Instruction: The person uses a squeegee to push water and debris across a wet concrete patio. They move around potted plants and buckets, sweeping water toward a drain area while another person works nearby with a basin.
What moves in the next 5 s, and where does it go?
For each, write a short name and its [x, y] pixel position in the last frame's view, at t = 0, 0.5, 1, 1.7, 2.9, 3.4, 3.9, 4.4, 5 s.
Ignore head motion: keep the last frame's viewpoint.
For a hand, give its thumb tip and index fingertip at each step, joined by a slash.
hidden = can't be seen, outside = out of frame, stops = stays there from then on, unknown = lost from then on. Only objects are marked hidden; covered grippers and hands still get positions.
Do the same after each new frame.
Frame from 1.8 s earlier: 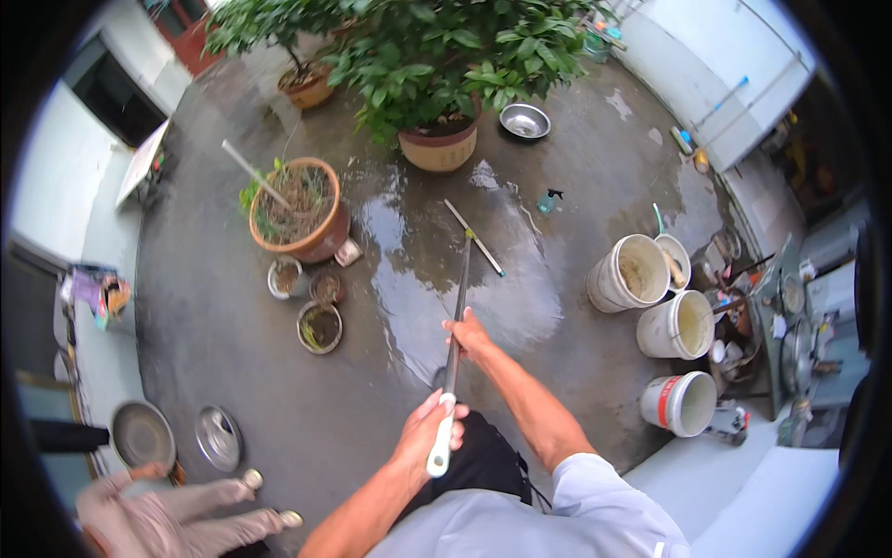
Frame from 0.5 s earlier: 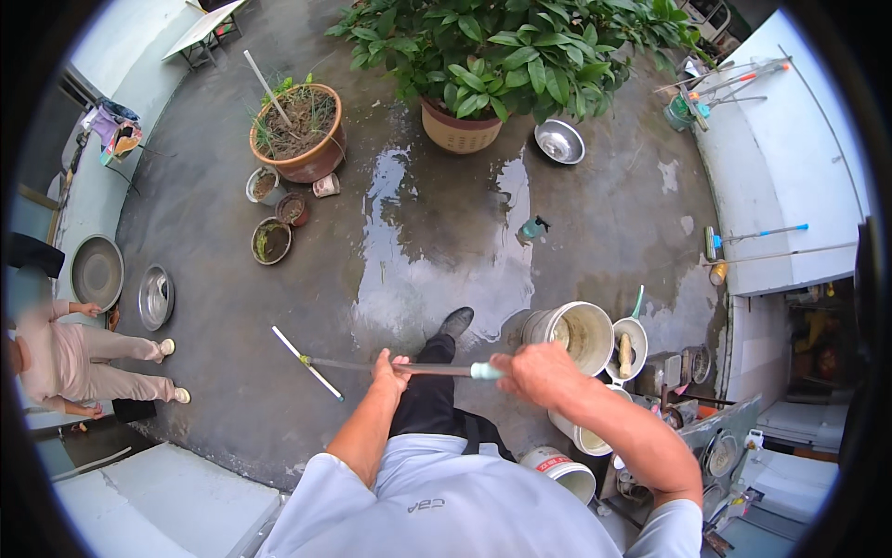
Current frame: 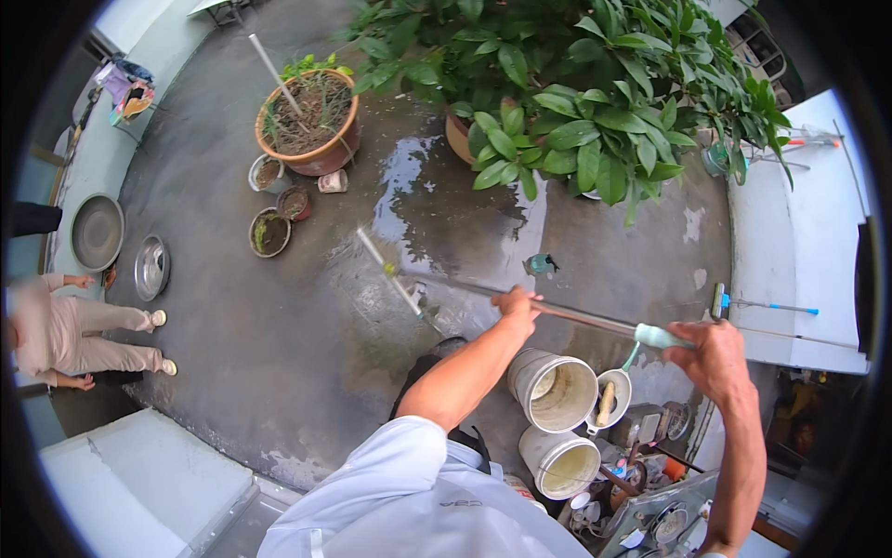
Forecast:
long-handled floor squeegee: [481, 290] [495, 282] [371, 321] [396, 285] [395, 267] [521, 221] [421, 251] [454, 270] [388, 248]
white paper cup with red print: [333, 181] [333, 181] [333, 181] [333, 181] [333, 181] [333, 181] [333, 181] [424, 147] [412, 158]
left hand: [515, 286]/[513, 291] [532, 290]/[517, 297] [394, 322]/[391, 326] [429, 300]/[416, 301] [422, 274]/[422, 276] [541, 222]/[539, 227] [453, 266]/[443, 269] [492, 303]/[470, 299] [419, 264]/[414, 266]
right hand: [667, 356]/[672, 329] [681, 377]/[684, 349] [515, 378]/[516, 358] [552, 382]/[558, 361] [545, 335]/[550, 313] [701, 277]/[703, 249] [588, 346]/[594, 327] [603, 424]/[612, 406] [529, 318]/[536, 302]

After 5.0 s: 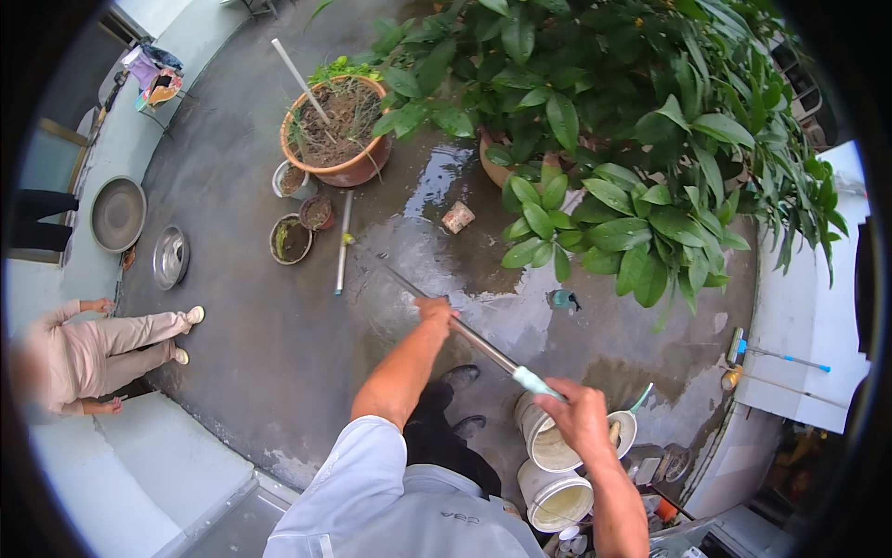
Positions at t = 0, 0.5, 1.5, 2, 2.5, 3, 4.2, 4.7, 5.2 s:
long-handled floor squeegee: [415, 292] [412, 283] [484, 277] [480, 281] [547, 318] [589, 383] [574, 437] [599, 467] [570, 475]
left hand: [446, 301]/[441, 301] [443, 291]/[434, 291] [521, 310]/[487, 299] [513, 308]/[481, 298] [570, 345]/[544, 335] [598, 402]/[578, 392] [572, 432]/[570, 438] [592, 462]/[592, 467] [569, 458]/[569, 463]
right hand: [543, 402]/[553, 385] [559, 378]/[567, 361] [580, 417]/[593, 404] [583, 424]/[597, 404] [634, 467]/[648, 450] [639, 533]/[657, 516] outside/[630, 549] outside outside

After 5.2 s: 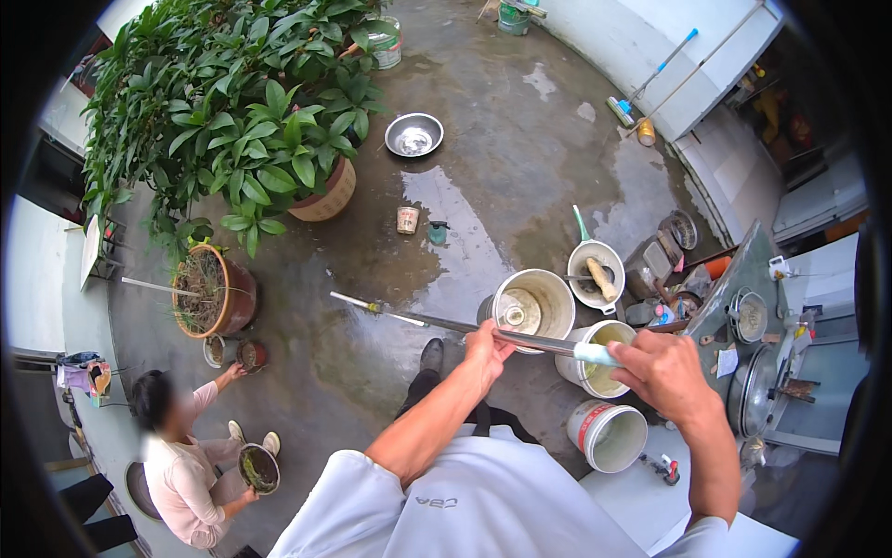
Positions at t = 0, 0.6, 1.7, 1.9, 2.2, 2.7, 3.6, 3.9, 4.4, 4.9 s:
long-handled floor squeegee: [460, 326] [452, 296] [341, 382] [306, 401] [284, 411] [282, 411] [274, 383] [269, 387] [259, 379] [248, 384]
left hand: [492, 319]/[501, 322] [492, 287]/[500, 290] [404, 365]/[399, 370] [357, 384]/[355, 388] [329, 397]/[330, 400] [328, 395]/[327, 401] [325, 363]/[323, 372] [315, 377]/[313, 383] [302, 369]/[299, 373] [279, 381]/[274, 390]
right hand: [622, 375]/[620, 351] [612, 349]/[611, 319] [489, 415]/[482, 383] [414, 419]/[407, 394] [370, 422]/[363, 400] [360, 417]/[355, 396] [347, 394]/[349, 371] [327, 410]/[334, 392] [332, 393]/[333, 376] [294, 398]/[300, 387]

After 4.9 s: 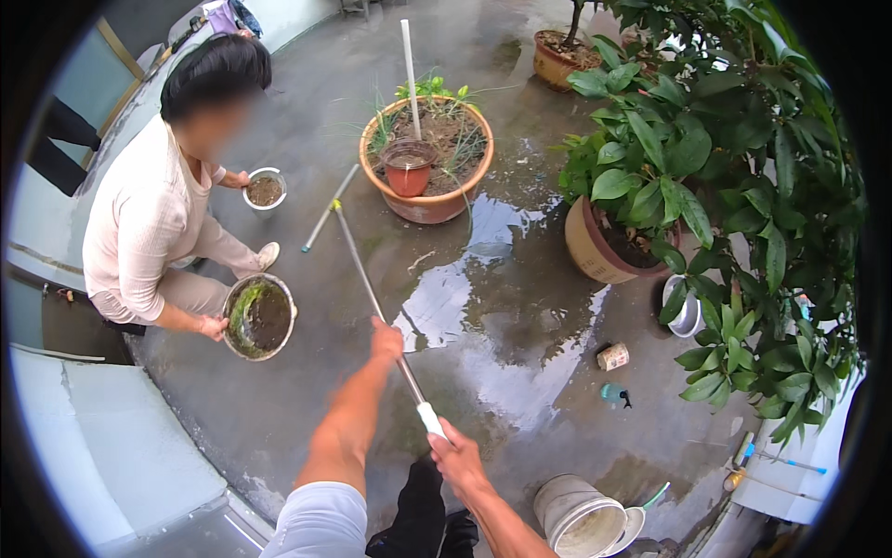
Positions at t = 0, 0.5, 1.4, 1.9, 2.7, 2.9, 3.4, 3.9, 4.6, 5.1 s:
long-handled floor squeegee: [375, 304] [454, 402] [533, 444] [519, 439] [549, 478] [619, 471] [631, 454] [640, 462] [558, 376] [600, 400]
left hand: [395, 328]/[377, 322] [499, 456]/[463, 437] [549, 481]/[521, 463] [529, 460]/[508, 446] [558, 459]/[553, 459] [628, 448]/[619, 447] [630, 439]/[623, 436] [632, 451]/[623, 446] [554, 399]/[539, 388] [598, 437]/[585, 420]
right hand: [430, 439]/[440, 422] outside outside outside outside outside outside outside [592, 535]/[600, 520] outside/[630, 557]

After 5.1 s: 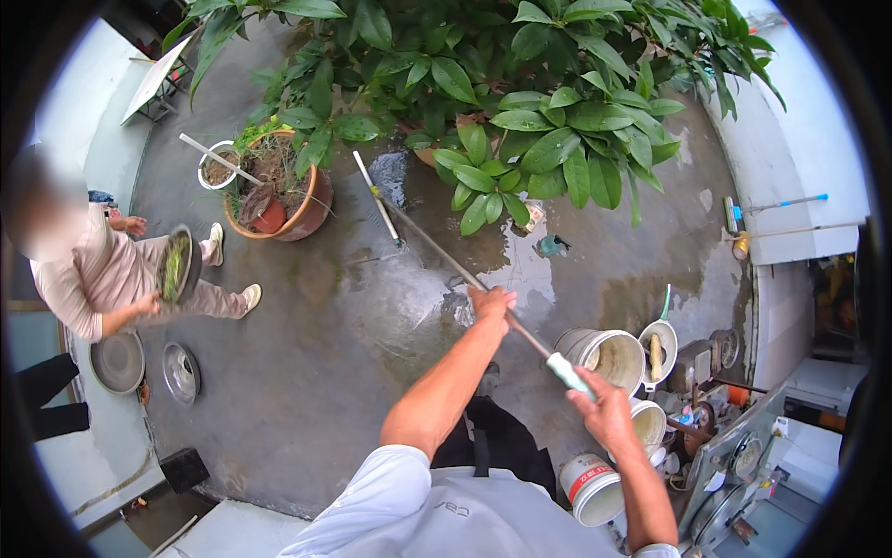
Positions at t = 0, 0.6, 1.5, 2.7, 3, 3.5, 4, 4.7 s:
long-handled floor squeegee: [453, 262] [388, 223] [355, 174] [332, 159] [369, 173] [337, 143] [373, 168] [362, 198]
left hand: [500, 288]/[484, 283] [420, 241]/[411, 237] [406, 198]/[386, 204] [367, 175]/[354, 181] [413, 201]/[394, 201] [374, 162]/[352, 164] [416, 210]/[395, 200] [415, 236]/[388, 233]
right hand: [571, 396]/[578, 368] [462, 316]/[470, 293] [426, 268]/[437, 246] [387, 219]/[391, 196] [427, 277]/[442, 259] [392, 224]/[399, 204] [405, 280]/[417, 277] [404, 328]/[428, 307]

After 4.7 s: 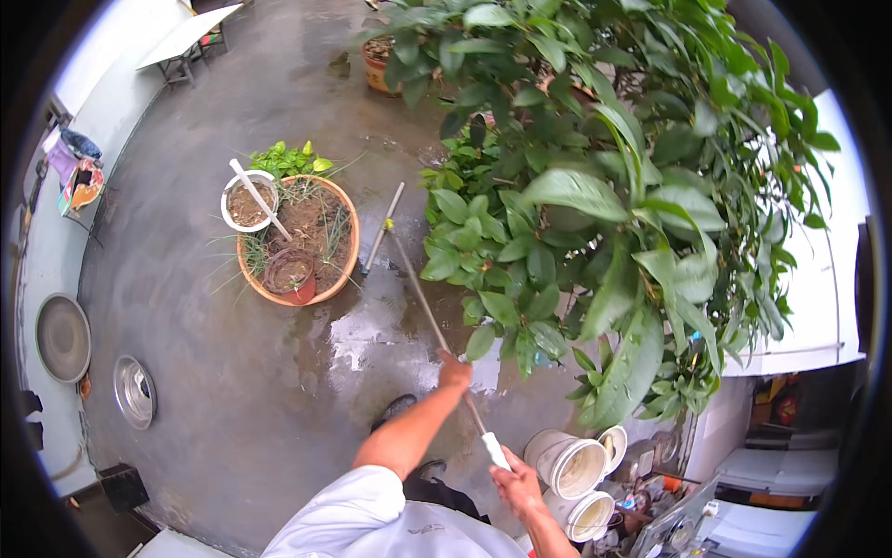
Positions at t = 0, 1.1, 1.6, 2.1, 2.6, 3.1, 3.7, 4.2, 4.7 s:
long-handled floor squeegee: [432, 321] [501, 434] [559, 465] [534, 502] [474, 489] [525, 434] [549, 423] [467, 522] [430, 551]
white paper cup with red print: hidden [537, 340] [537, 340] [537, 340] [537, 340] [564, 333] [596, 312] stops
left hand: [467, 364]/[435, 350] [506, 450]/[494, 445] [555, 462]/[549, 464] [520, 487]/[517, 493] [459, 524]/[454, 526] [491, 463]/[488, 466] [520, 431]/[516, 433] [445, 552]/[441, 556] outside
right hand: [492, 472]/[501, 450] [559, 553]/[560, 536] outside/[607, 552] outside outside outside/[483, 550] [486, 530]/[507, 521] outside outside

